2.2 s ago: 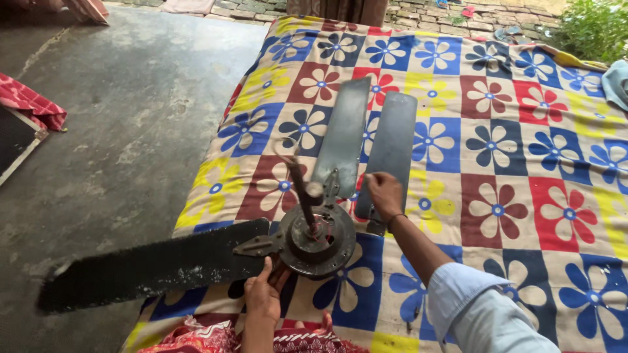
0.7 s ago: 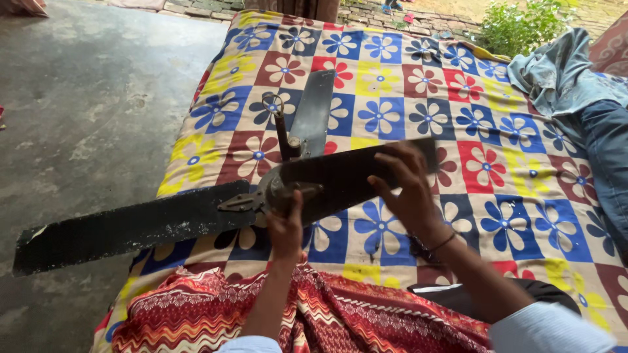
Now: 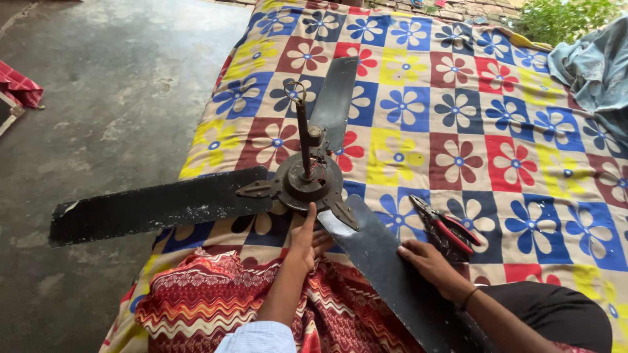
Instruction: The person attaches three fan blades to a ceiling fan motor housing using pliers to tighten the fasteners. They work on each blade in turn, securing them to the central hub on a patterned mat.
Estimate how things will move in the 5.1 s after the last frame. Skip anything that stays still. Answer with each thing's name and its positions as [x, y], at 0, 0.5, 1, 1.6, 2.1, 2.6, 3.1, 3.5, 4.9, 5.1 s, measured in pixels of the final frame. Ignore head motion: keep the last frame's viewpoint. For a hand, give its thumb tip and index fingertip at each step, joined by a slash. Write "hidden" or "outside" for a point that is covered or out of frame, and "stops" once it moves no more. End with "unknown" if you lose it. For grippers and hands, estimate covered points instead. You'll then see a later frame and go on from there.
ceiling fan motor with downrod and two attached blades: [308, 180] [313, 184] [325, 197] [325, 195] stops
dark metal fan blade with bracket: [402, 279] [395, 286] [391, 307] [396, 305] [393, 302] [396, 306] [396, 308] [401, 314] [407, 307] [407, 305]
left hand: [313, 204]/[322, 220] [311, 205]/[303, 199] [322, 219]/[303, 207] [339, 229]/[313, 214] [337, 227]/[311, 213] [338, 229]/[310, 214] [337, 227]/[308, 212] [337, 226]/[311, 213] [342, 222]/[308, 211] [342, 221]/[311, 213]
right hand: [399, 248]/[396, 249] [398, 265]/[399, 272] [408, 292]/[403, 295] [409, 288]/[403, 292] [407, 285]/[403, 290] [386, 249]/[380, 241] [352, 216]/[348, 210] [347, 221]/[341, 214] [349, 213]/[348, 210] [342, 210]/[349, 207]

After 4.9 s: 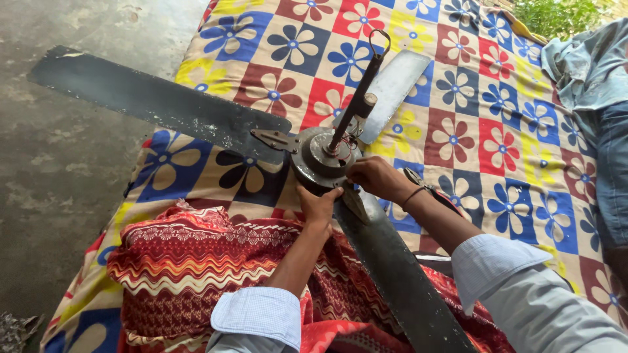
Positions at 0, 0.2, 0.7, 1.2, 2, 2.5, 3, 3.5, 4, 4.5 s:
right hand: [353, 179]/[351, 177] [344, 177]/[351, 175] [343, 176]/[360, 184] [347, 181]/[361, 180] [346, 179]/[362, 188] [348, 178]/[359, 183] [348, 178]/[364, 187] [391, 196]/[392, 192] [378, 178]/[375, 170] [350, 179]/[343, 175]

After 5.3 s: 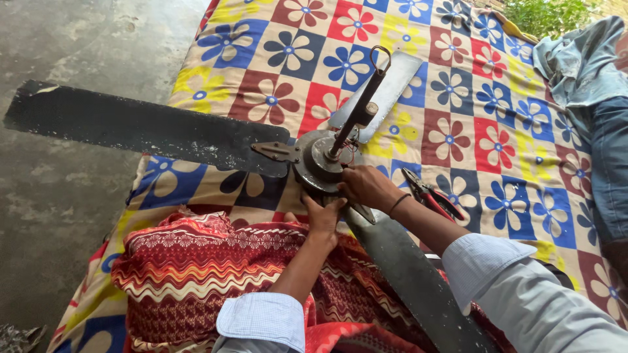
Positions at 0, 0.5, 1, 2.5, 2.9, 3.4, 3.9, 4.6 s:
dark metal fan blade with bracket: [410, 277] [412, 276] [411, 274] [410, 261] [433, 257] [432, 256] [420, 255] [413, 251]
left hand: [346, 202]/[310, 182] [347, 199]/[312, 182] [346, 200]/[309, 183] [339, 188]/[326, 179] stops
right hand: [341, 186]/[349, 184] [347, 184]/[343, 179] [347, 186]/[341, 181] [357, 183]/[360, 165] [394, 196]/[401, 210] [383, 184]/[384, 176] [345, 178]/[357, 179] [341, 176]/[357, 177]

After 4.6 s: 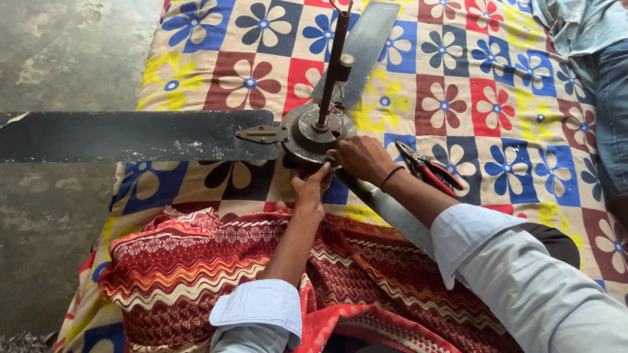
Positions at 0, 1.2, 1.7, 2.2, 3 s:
dark metal fan blade with bracket: [412, 226] [420, 236] [416, 233] [423, 234] [415, 247]
red-handled pliers: [429, 169] [429, 169] [429, 169] [424, 162] [454, 158]
right hand: [331, 157]/[348, 155] [337, 158]/[349, 161] [340, 147]/[350, 155] [410, 173]/[415, 151] [442, 169]/[450, 163]

